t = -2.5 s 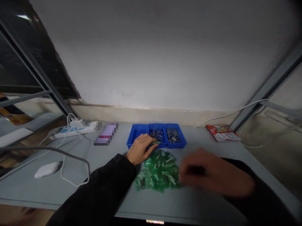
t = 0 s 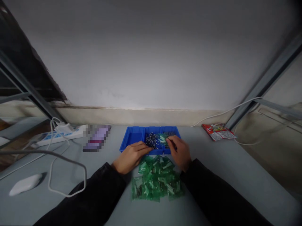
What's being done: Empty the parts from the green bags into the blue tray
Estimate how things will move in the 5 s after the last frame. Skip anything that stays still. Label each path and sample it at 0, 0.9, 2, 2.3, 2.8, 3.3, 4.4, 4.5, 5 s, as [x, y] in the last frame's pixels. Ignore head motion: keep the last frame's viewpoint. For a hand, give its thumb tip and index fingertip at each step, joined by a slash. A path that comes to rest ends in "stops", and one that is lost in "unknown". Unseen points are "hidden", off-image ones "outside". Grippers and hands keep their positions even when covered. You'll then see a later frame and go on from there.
small green plastic bag of parts: [164, 138] [158, 147] [160, 143] [160, 144] [159, 147] [159, 150] [160, 144] [160, 145] [158, 147]
left hand: [147, 153]/[155, 150] [155, 148]/[158, 145] [154, 147]/[159, 143] [152, 146]/[159, 140] [155, 148]/[157, 144] [157, 152]/[158, 148] [151, 145]/[159, 142] [151, 145]/[159, 141] [156, 150]/[158, 145]
right hand: [168, 140]/[166, 142] [164, 151]/[159, 147] [166, 144]/[166, 142] [168, 143]/[166, 142] [164, 148]/[161, 147] [163, 149]/[159, 151] [167, 144]/[168, 145] [167, 145]/[168, 145] [165, 147]/[161, 147]

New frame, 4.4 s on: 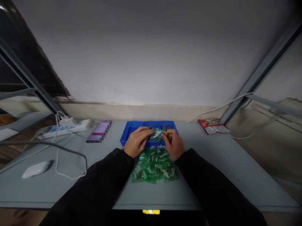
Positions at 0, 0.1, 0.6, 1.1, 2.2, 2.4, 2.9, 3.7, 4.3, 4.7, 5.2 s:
small green plastic bag of parts: [157, 134] [156, 135] [155, 137] [154, 136] [132, 130] stops
small green plastic bag of parts: hidden hidden hidden hidden hidden [152, 155] [153, 138] [153, 138] [149, 134] stops
left hand: [149, 136]/[156, 132] [148, 136]/[155, 132] [153, 140]/[155, 135] [152, 137]/[151, 133] [154, 152]/[155, 149] [154, 158]/[157, 156] [148, 137]/[151, 135] [153, 143]/[152, 140] [149, 138]/[148, 130] [150, 139]/[149, 127] [150, 139]/[147, 125]
right hand: [163, 135]/[164, 136] [163, 135]/[164, 136] [161, 137]/[158, 137] [161, 137]/[158, 135] [162, 137]/[159, 138] [161, 137]/[159, 138] [162, 139]/[158, 130] [158, 140]/[157, 132] [158, 142]/[154, 138] [160, 142]/[151, 136] [161, 139]/[154, 133]

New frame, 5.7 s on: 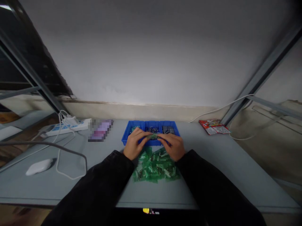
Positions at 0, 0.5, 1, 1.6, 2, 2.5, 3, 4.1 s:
small green plastic bag of parts: [152, 136] [153, 137] [153, 139] [153, 139] [154, 139] [155, 141] [153, 140] [134, 131]
left hand: [149, 137]/[152, 135] [150, 138]/[152, 136] [151, 138]/[151, 137] [152, 140]/[151, 139] [153, 142]/[152, 139] [153, 142]/[154, 141] [152, 140]/[152, 139] [130, 133]/[133, 130]
right hand: [159, 139]/[156, 136] [159, 138]/[157, 137] [156, 141]/[155, 139] [156, 141]/[156, 140] [157, 141]/[156, 141] [155, 143]/[154, 141] [156, 142]/[154, 139] [150, 156]/[151, 152]

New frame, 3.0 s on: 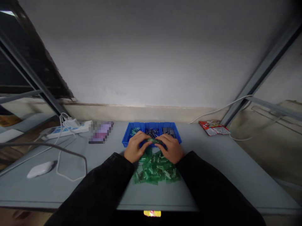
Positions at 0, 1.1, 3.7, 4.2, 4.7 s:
small green plastic bag of parts: [153, 141] [134, 132] stops
small green plastic bag of parts: [139, 176] [139, 176] [138, 175] [136, 166] [146, 147]
left hand: [152, 142]/[152, 140] [130, 135]/[133, 132] [134, 174]/[130, 172] [135, 168]/[127, 169] [149, 148]/[148, 132]
right hand: [156, 143]/[154, 140] [151, 157]/[151, 154] unknown

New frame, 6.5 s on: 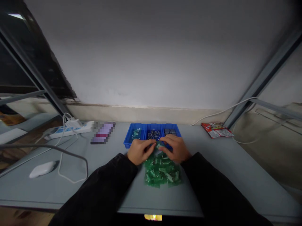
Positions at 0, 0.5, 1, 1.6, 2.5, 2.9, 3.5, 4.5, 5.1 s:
left hand: [155, 145]/[157, 143] [155, 144]/[157, 142] [157, 146]/[157, 144] [156, 145]/[156, 145] [157, 147]/[157, 145] [155, 147]/[154, 148] [155, 146]/[156, 147] [159, 150]/[152, 152] [157, 147]/[156, 149]
right hand: [159, 147]/[159, 142] [159, 145]/[158, 143] [159, 144]/[164, 148] [157, 147]/[163, 150] [159, 144]/[160, 146] [159, 144]/[159, 145] [160, 143]/[161, 148] [158, 145]/[158, 143] [159, 144]/[159, 146]

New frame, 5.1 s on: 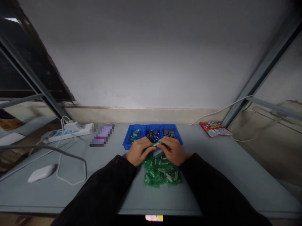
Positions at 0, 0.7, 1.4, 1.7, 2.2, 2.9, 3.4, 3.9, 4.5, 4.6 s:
small green plastic bag of parts: [157, 144] [157, 144] [157, 143] [144, 129] [136, 136] [136, 135] hidden hidden hidden hidden
small green plastic bag of parts: hidden hidden hidden hidden hidden hidden [155, 161] [154, 146] stops
left hand: [156, 148]/[155, 149] [152, 143]/[154, 143] [155, 146]/[154, 147] [139, 131]/[141, 128] [132, 136]/[134, 136] [137, 136]/[136, 138] [141, 134]/[142, 134] [148, 144]/[151, 141] [153, 146]/[152, 147] [153, 146]/[153, 147]
right hand: [158, 145]/[157, 147] [159, 141]/[161, 137] [158, 143]/[163, 149] [165, 135]/[161, 135] [152, 154]/[151, 152] [151, 162]/[147, 155] [152, 159]/[147, 157] [159, 142]/[157, 140] [157, 144]/[159, 146] [157, 144]/[159, 146]

